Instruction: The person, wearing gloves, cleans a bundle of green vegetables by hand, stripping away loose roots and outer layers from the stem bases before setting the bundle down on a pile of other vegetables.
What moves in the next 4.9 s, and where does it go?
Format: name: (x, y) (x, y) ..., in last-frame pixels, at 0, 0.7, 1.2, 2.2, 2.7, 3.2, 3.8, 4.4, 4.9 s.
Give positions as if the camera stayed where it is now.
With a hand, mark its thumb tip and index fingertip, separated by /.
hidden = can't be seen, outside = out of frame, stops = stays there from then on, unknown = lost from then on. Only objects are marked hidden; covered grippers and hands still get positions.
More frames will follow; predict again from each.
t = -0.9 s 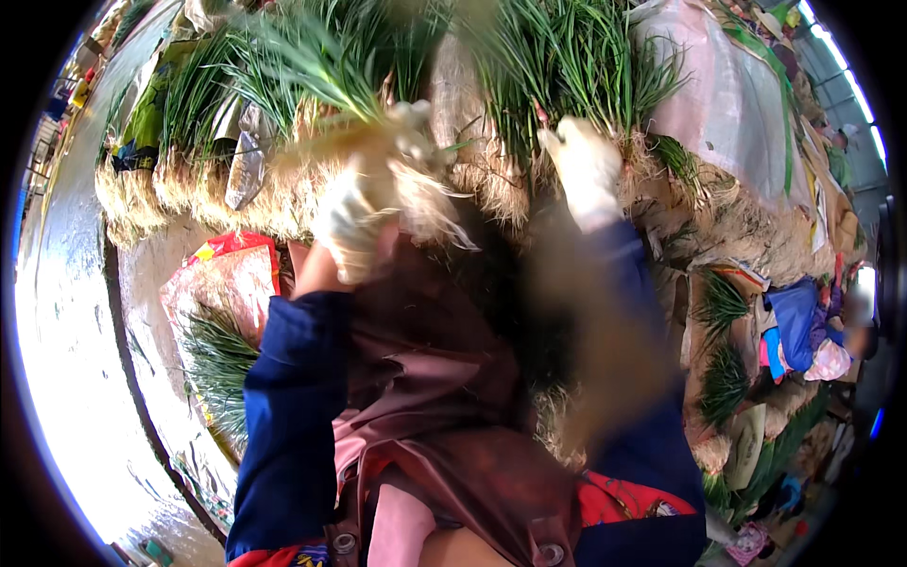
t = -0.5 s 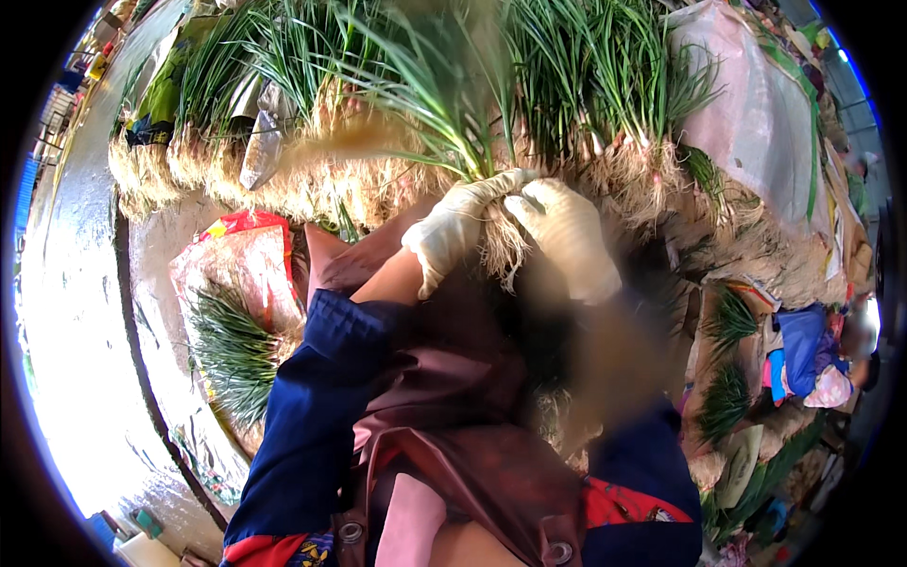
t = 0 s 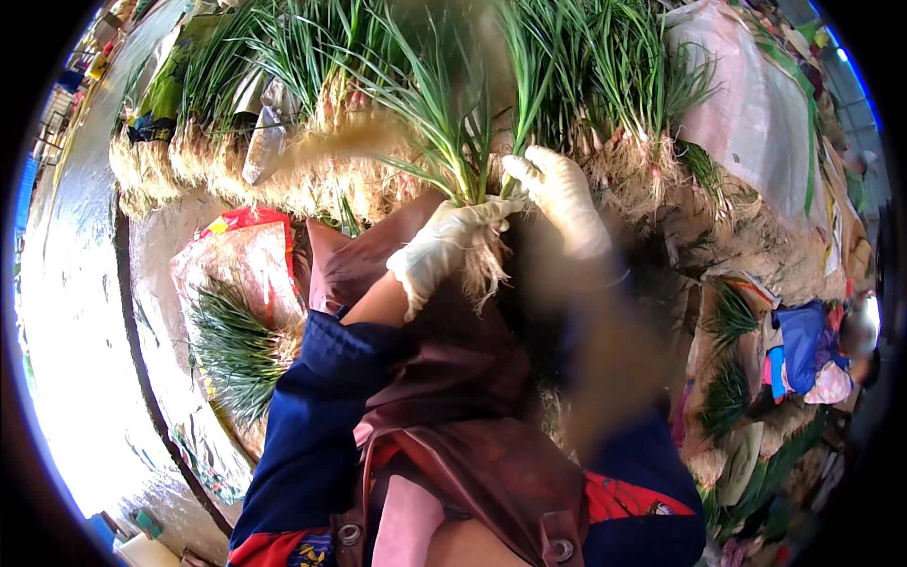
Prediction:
bundle of green onions: (465, 167) (432, 131) (467, 161) (455, 166) (461, 172) (439, 194) (438, 137) (456, 172) (430, 166)
single green onion: hidden (540, 85) (508, 145) hidden hidden hidden hidden hidden hidden
single green onion: hidden hidden hidden (523, 133) (519, 154) hidden hidden hidden hidden
single green onion: hidden hidden hidden hidden hidden hidden (541, 93) (502, 145) hidden
left hand: (506, 205)/(515, 202) (460, 151)/(481, 150) (509, 197)/(521, 194) (488, 192)/(504, 189) (476, 202)/(493, 195) (463, 231)/(488, 226) (469, 163)/(490, 153) (485, 206)/(507, 206) (447, 201)/(471, 180)
right hand: (508, 165)/(514, 171) (550, 130)/(555, 132) (509, 214)/(524, 206) (527, 205)/(537, 201) (537, 169)/(510, 175) (524, 199)/(520, 204) (551, 142)/(562, 150) (516, 160)/(485, 169) (519, 247)/(542, 245)

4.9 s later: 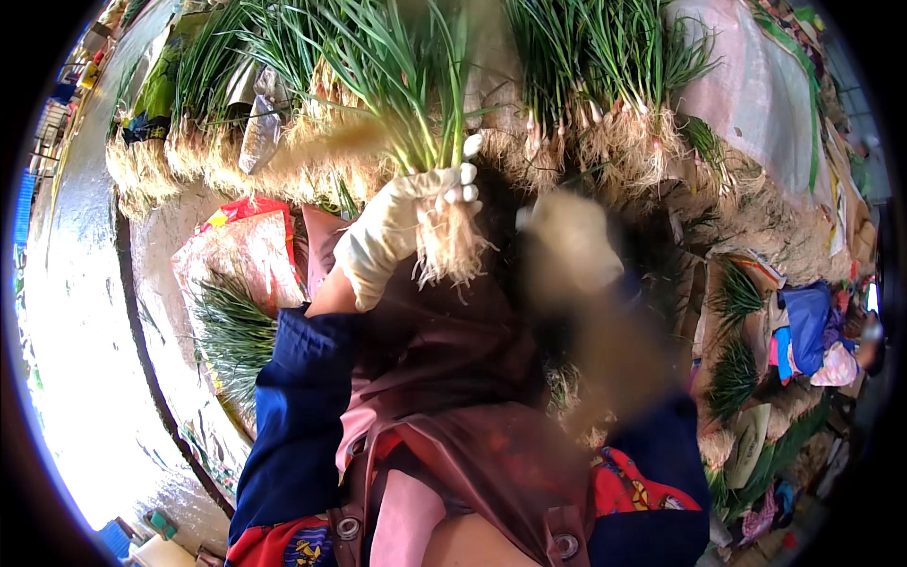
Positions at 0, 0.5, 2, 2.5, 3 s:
bundle of green onions: (428, 139) (448, 137) (455, 154) stops
single green onion: (530, 92) (552, 106) hidden hidden hidden
single green onion: hidden hidden (540, 108) (542, 123) (507, 129)
left hand: (446, 173)/(470, 152) (488, 169)/(497, 168) (476, 196)/(489, 175) (480, 189)/(498, 169) (484, 191)/(502, 178)
right hand: (523, 223)/(546, 221) (563, 165)/(575, 165) (534, 163)/(556, 164) (547, 151)/(526, 148) (521, 144)/(512, 144)

